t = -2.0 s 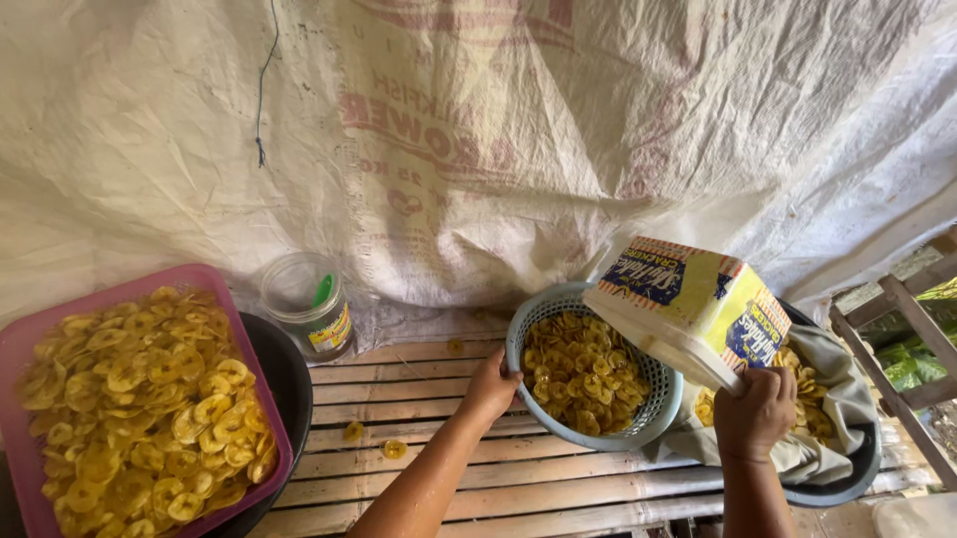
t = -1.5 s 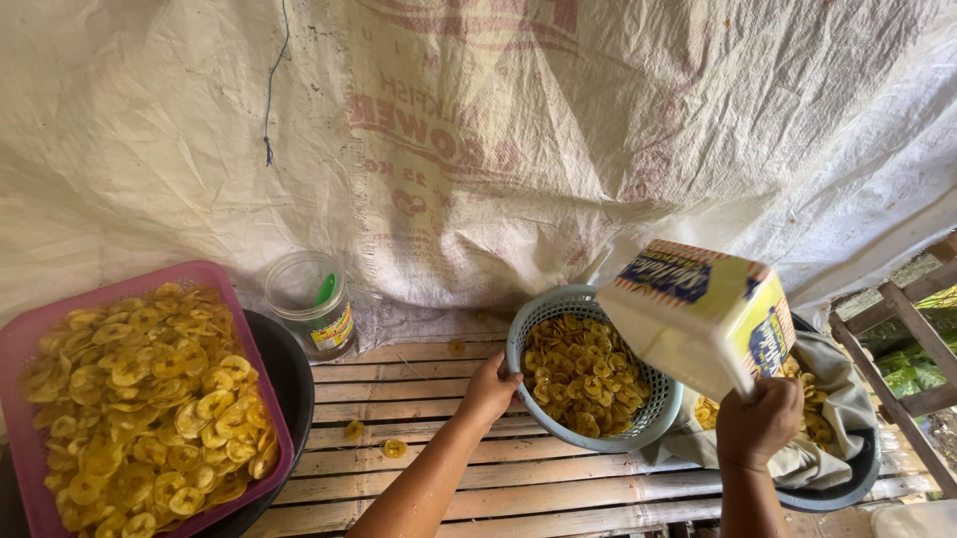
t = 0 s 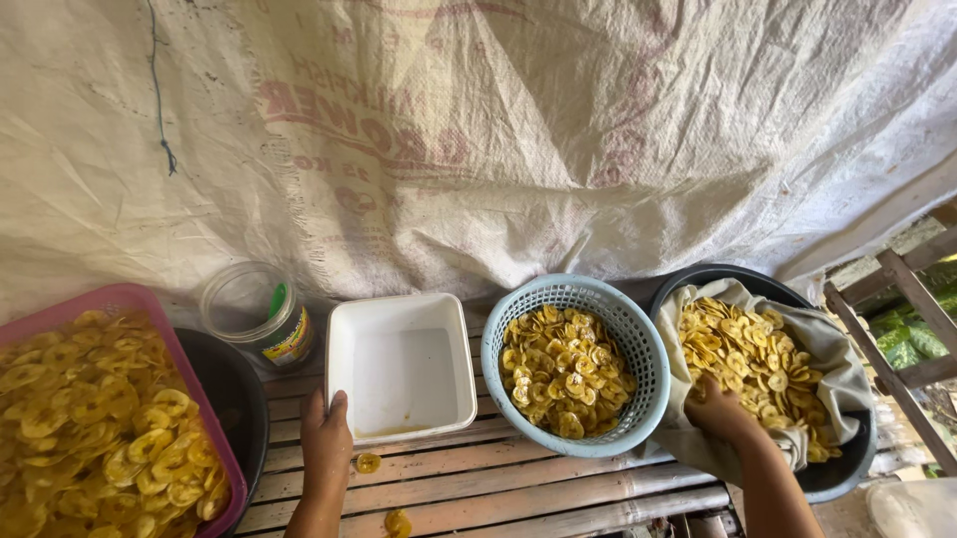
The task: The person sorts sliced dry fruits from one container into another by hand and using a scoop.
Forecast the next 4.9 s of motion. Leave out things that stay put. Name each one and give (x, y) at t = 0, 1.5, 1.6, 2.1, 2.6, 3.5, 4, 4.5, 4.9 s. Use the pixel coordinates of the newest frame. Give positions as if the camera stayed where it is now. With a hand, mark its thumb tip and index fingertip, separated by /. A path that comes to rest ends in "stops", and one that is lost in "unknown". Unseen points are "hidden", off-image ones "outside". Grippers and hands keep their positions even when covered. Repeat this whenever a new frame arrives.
handful of banana chips: hidden (708, 396) (711, 388) (792, 364) (571, 302) (403, 382) stops
right hand: (679, 390)/(705, 370) (678, 413)/(708, 374) (690, 403)/(711, 380) (801, 337)/(789, 335) (578, 272)/(560, 272) (742, 292)/(746, 292) (690, 362)/(738, 340) (689, 370)/(728, 343) (705, 367)/(736, 346)

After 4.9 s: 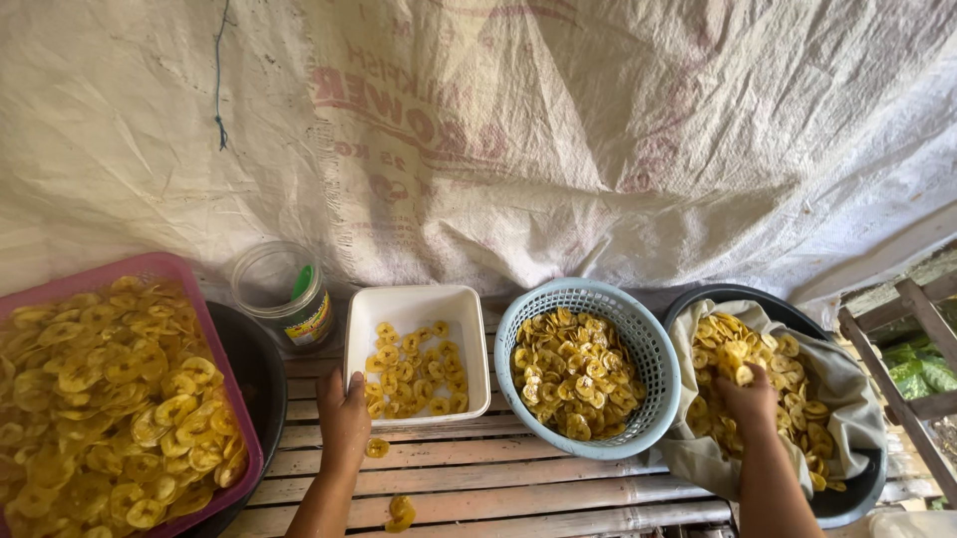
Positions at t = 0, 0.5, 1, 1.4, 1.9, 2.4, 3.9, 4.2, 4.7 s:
clear plastic jar with label: (284, 297) (284, 297) (284, 297) (288, 297) (296, 286) (293, 294) (314, 305) (303, 296) (304, 306)
green plastic scoop: (304, 282) (304, 282) (304, 282) (304, 282) (303, 278) (303, 273) (420, 313) (318, 279) (314, 311)
handful of banana chips: (739, 363) (792, 348) (433, 326) hidden hidden hidden hidden hidden hidden
left hand: (358, 376)/(357, 370) (361, 371)/(359, 360) (356, 363)/(318, 334) (255, 266)/(244, 261) (309, 271)/(316, 246) (350, 277)/(351, 249) (341, 280)/(343, 264) (362, 282)/(360, 269) (365, 289)/(363, 278)
right hand: (713, 383)/(746, 364) (770, 349)/(792, 335) (422, 342)/(429, 297) (397, 302)/(393, 288) (353, 306)/(355, 303) (378, 306)/(373, 297) (471, 335)/(467, 326) (385, 301)/(385, 298) (381, 323)/(385, 328)

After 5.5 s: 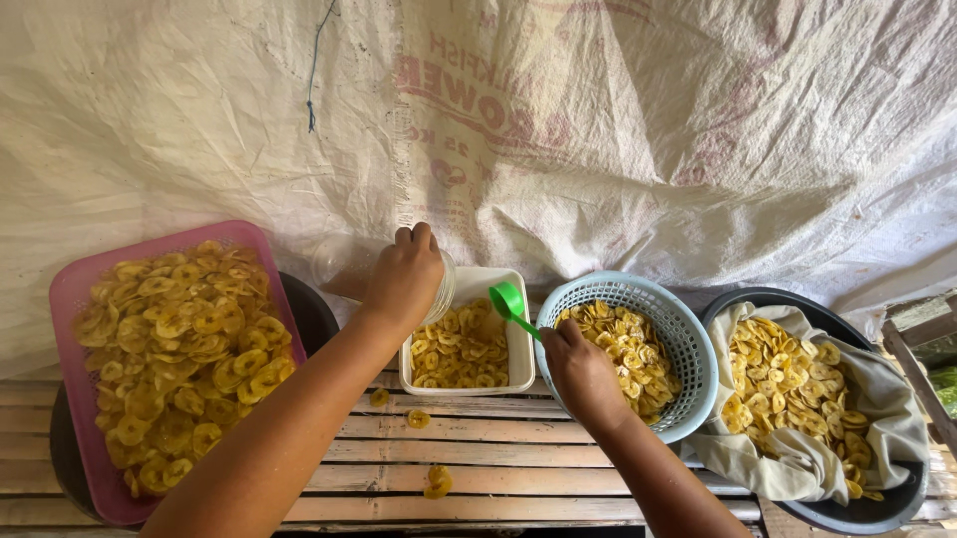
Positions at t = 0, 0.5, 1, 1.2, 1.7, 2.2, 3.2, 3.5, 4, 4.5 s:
white square plastic tub: (468, 333) (468, 333) (468, 333) (468, 333) (468, 333) (468, 333) (468, 333) (469, 332) (463, 308) (463, 318)
clear plastic jar with label: (386, 279) (388, 263) (375, 255) (379, 255) (379, 260) (380, 269) (338, 267) stops
green plastic scoop: (513, 308) (466, 329) (463, 327) (464, 326) (464, 326) (477, 313) (337, 295) hidden hidden hidden
left hand: (419, 266)/(421, 250) (428, 270)/(433, 248) (435, 270)/(437, 256) (439, 273)/(438, 261) (435, 267)/(435, 257) (364, 234)/(366, 219) (305, 249)/(299, 225) (348, 267)/(329, 242) (390, 325)/(393, 325) (392, 321)/(390, 321)
right hand: (548, 341)/(544, 335) (512, 343)/(505, 344) (509, 341)/(502, 345) (510, 341)/(503, 344) (513, 345)/(505, 346) (523, 332)/(517, 329) (441, 282)/(443, 269) (519, 337)/(531, 313) (529, 329)/(539, 293) (533, 335)/(544, 298)

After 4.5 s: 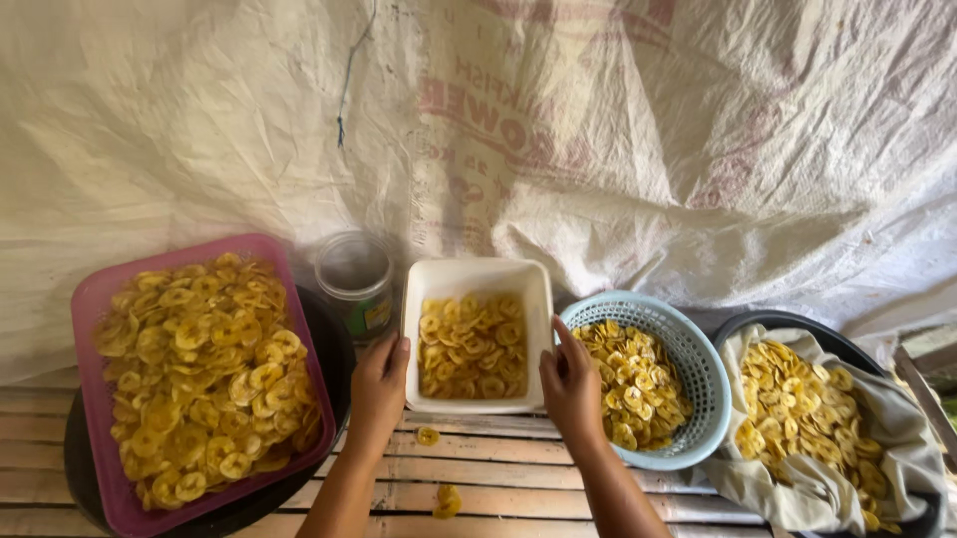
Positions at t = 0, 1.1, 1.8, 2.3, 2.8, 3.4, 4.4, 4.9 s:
left hand: (409, 336)/(406, 336) (411, 344)/(415, 335) (416, 340)/(415, 325) (421, 336)/(421, 320) (419, 335)/(420, 321) (417, 347)/(420, 334) (416, 350)/(417, 335) (412, 357)/(415, 342)

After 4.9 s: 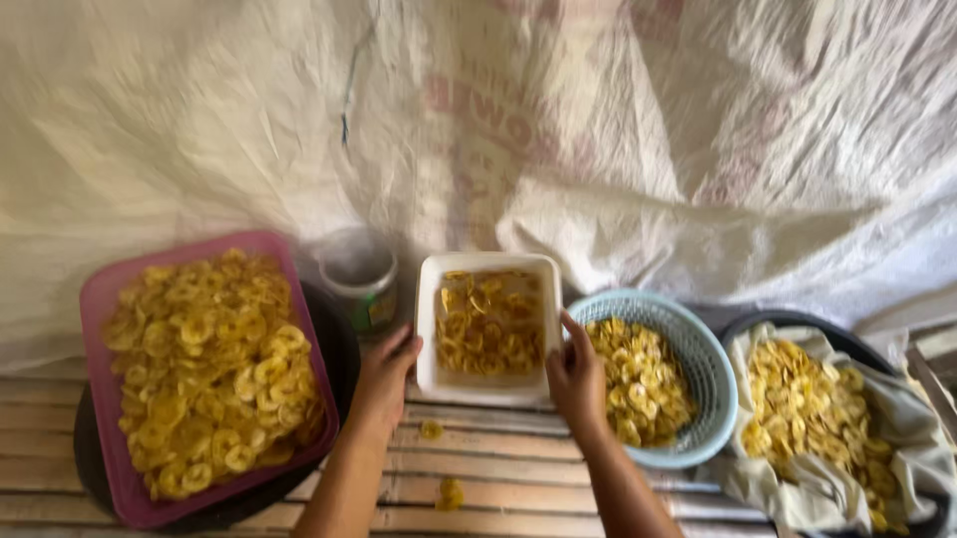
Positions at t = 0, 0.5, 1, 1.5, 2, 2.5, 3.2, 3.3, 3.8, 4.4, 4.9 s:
white square plastic tub: (487, 327) (488, 327) (492, 324) (494, 325) (492, 321) (490, 327) (486, 333) (487, 327) (490, 323) (483, 346) (482, 348)
left hand: (415, 353)/(418, 339) (415, 346)/(416, 329) (420, 341)/(420, 325) (421, 338)/(422, 323) (419, 340)/(419, 326) (417, 339)/(415, 319) (419, 333)/(417, 318) (415, 344)/(418, 328) stops

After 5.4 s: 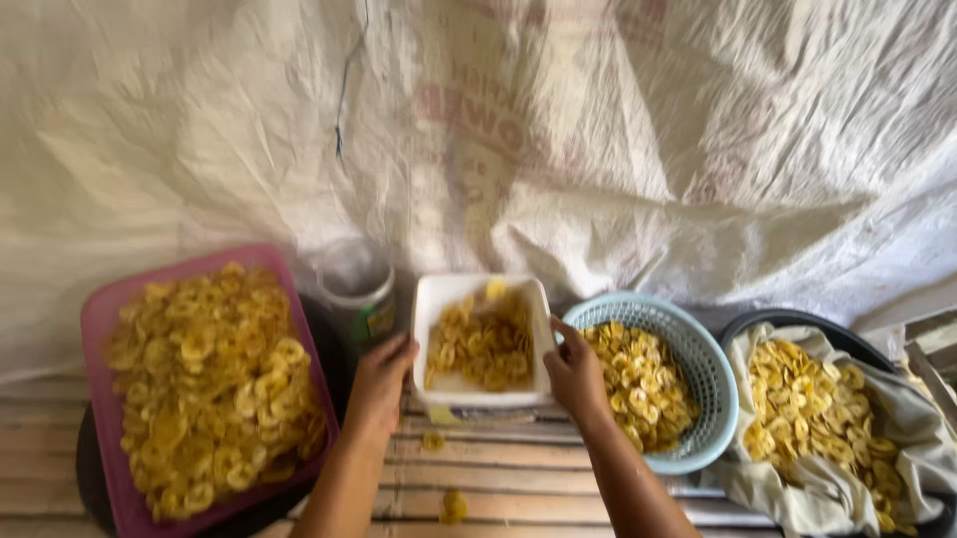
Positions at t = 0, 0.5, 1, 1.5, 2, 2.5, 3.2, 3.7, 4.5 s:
white square plastic tub: (483, 342) (485, 340) (486, 339) (489, 328) (492, 326) (493, 321) (491, 327) (489, 340) (486, 334)
right hand: (552, 357)/(558, 319) (558, 369)/(563, 331) (555, 376)/(562, 340) (558, 362)/(565, 326) (561, 358)/(569, 320) (560, 353)/(568, 315) (562, 345)/(572, 306) (555, 353)/(563, 311) (552, 347)/(561, 307)

